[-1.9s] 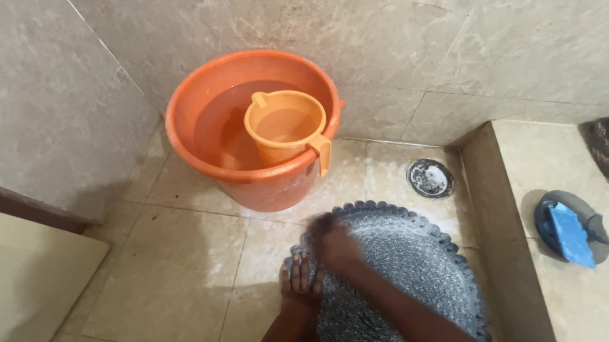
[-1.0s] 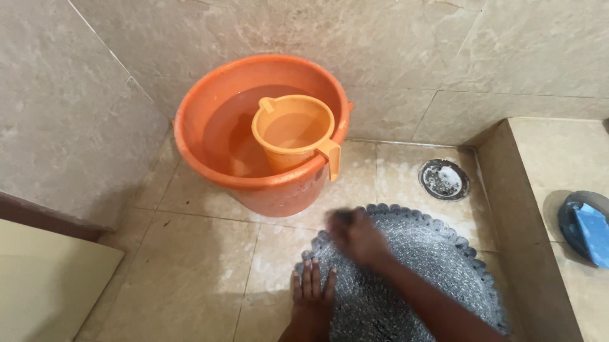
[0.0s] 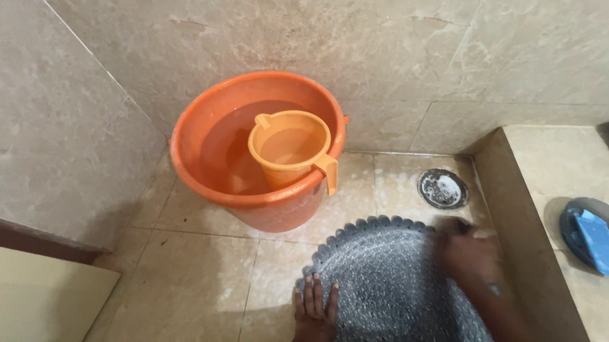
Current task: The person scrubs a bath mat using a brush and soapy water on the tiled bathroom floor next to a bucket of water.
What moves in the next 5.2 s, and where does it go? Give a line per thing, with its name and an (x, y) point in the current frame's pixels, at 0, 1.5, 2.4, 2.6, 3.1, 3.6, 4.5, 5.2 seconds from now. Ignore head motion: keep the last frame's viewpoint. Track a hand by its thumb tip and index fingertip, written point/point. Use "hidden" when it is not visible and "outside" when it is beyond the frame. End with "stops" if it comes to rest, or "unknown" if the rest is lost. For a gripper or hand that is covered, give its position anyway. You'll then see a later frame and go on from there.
dark oval scrub brush: (457, 233) (307, 261) (415, 226) (434, 224) (391, 241) (427, 275) (360, 227) (381, 214)
round gray scalloped bath mat: (400, 302) (400, 302) (400, 302) (400, 302) (394, 301) (387, 297) (392, 306) (392, 306)
left hand: (329, 309)/(332, 285) (333, 310)/(332, 288) (327, 316)/(326, 285) (328, 308)/(330, 282) (336, 307)/(337, 291) (335, 333)/(351, 256) (323, 315)/(323, 295) (325, 318)/(324, 296)
right hand: (427, 230)/(440, 223) (314, 268)/(318, 249) (388, 233)/(395, 223) (409, 233)/(416, 213) (385, 258)/(394, 221) (418, 286)/(436, 250) (355, 235)/(357, 234) (359, 218)/(373, 211)

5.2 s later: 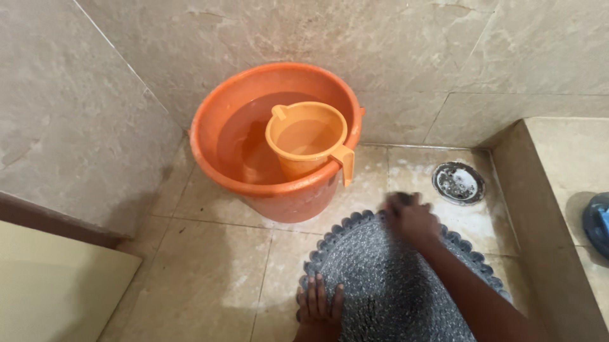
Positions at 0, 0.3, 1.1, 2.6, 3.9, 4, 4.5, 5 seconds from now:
dark oval scrub brush: (401, 206) (312, 257) (409, 233) (419, 207) (417, 204) (373, 218) (430, 206) (381, 211)
left hand: (338, 305)/(338, 284) (340, 309)/(337, 288) (335, 314)/(337, 286) outside/(338, 286) (342, 300)/(345, 282) stops
right hand: (378, 209)/(392, 203) (319, 265)/(327, 247) (398, 236)/(411, 241) (395, 209)/(404, 200) (391, 211)/(402, 204) (360, 231)/(379, 217) (400, 210)/(411, 199) (364, 220)/(378, 211)

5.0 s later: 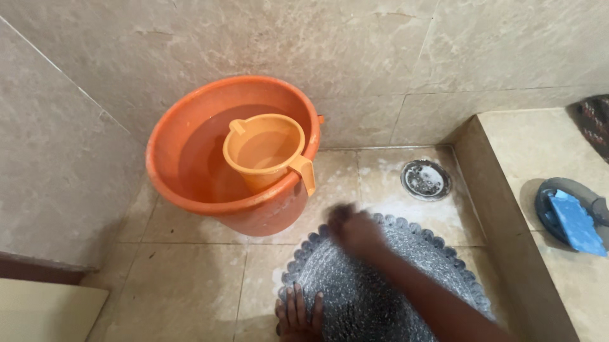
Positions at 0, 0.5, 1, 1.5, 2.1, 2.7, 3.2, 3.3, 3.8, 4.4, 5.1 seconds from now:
dark oval scrub brush: (342, 219) (367, 238) (405, 228) (384, 220) (323, 222) (326, 224) (304, 246) (289, 271) (377, 191) (391, 187) (349, 198)
round gray scalloped bath mat: (383, 299) (383, 299) (377, 281) stops
left hand: (315, 313)/(317, 293) (315, 302)/(318, 286) (314, 258)/(326, 239) (309, 294)/(309, 276) (321, 296)/(323, 273) (319, 297)/(321, 278) (321, 297)/(317, 276) (323, 298)/(314, 276) (319, 297)/(321, 278) stops
right hand: (325, 230)/(340, 219) (361, 252)/(362, 220) (388, 241)/(405, 212) (367, 230)/(379, 206) (322, 252)/(311, 219) (316, 259)/(308, 218) (306, 273)/(301, 244) (290, 295)/(278, 272) (354, 199)/(365, 193) (363, 194)/(379, 195) (338, 209)/(350, 203)

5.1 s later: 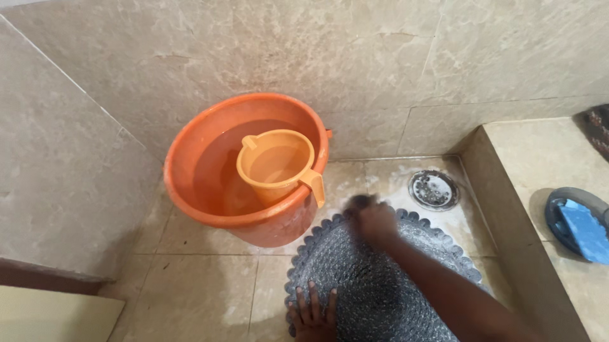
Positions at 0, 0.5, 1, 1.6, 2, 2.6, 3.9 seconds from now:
dark oval scrub brush: (360, 209) (390, 199) (327, 234) (306, 253) (324, 246) (356, 225) (336, 229)
left hand: (329, 310)/(332, 288) (329, 308)/(332, 289) (330, 307)/(333, 288) (330, 309)/(331, 288) (333, 309)/(333, 286) (327, 311)/(330, 286) (325, 321)/(326, 293)
right hand: (349, 220)/(361, 214) (367, 204)/(378, 206) (323, 244)/(319, 242) (305, 263)/(305, 252) (324, 263)/(323, 246) (345, 236)/(357, 228) (325, 243)/(344, 231)

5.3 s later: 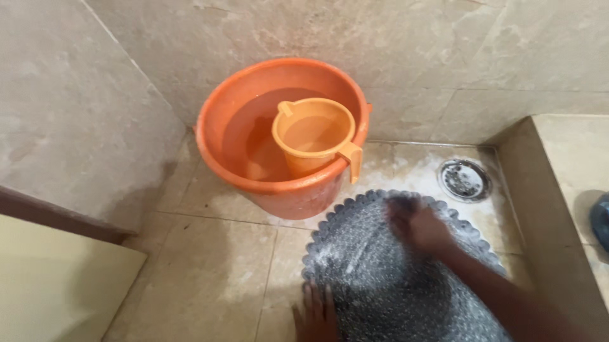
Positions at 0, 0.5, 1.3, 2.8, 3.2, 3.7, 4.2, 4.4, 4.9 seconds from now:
dark oval scrub brush: (402, 211) (370, 215) (334, 265) (327, 255) (351, 255) (358, 249) (449, 231) (401, 213) (450, 213)
round gray scalloped bath mat: (406, 278) (410, 278) (427, 290) (427, 290) (427, 290) (433, 289) (459, 283) stops
left hand: (333, 308)/(328, 289) (341, 310)/(333, 299) (353, 312)/(350, 293) (353, 306)/(352, 291) (359, 315)/(359, 284) (388, 269)/(392, 237) (462, 257)/(466, 226) (420, 233)/(416, 202) (465, 216)/(442, 211)
right hand: (390, 223)/(391, 209) (360, 236)/(359, 214) (334, 289)/(323, 264) (331, 272)/(323, 250) (405, 298)/(411, 249) (443, 339)/(438, 256) (457, 341)/(448, 263) (458, 337)/(449, 253) (462, 336)/(451, 261)

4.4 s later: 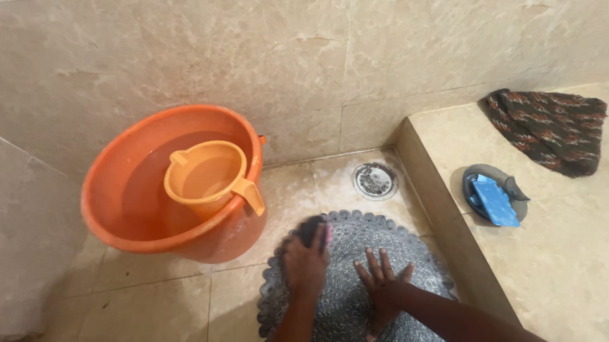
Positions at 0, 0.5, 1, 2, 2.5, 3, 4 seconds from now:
dark oval scrub brush: (310, 237) (349, 225) (354, 223) (276, 261) (347, 265) (307, 272) (277, 243)
left hand: (327, 252)/(318, 223) (358, 226)/(343, 225) (369, 227)/(349, 210) (292, 269)/(278, 249) (354, 280)/(345, 252) (325, 279)/(316, 274) (294, 253)/(285, 232)
right hand: outside/(357, 262) (377, 340)/(363, 268) (376, 336)/(365, 267) outside/(363, 265) outside/(363, 268) outside/(361, 270) (345, 322)/(360, 252)

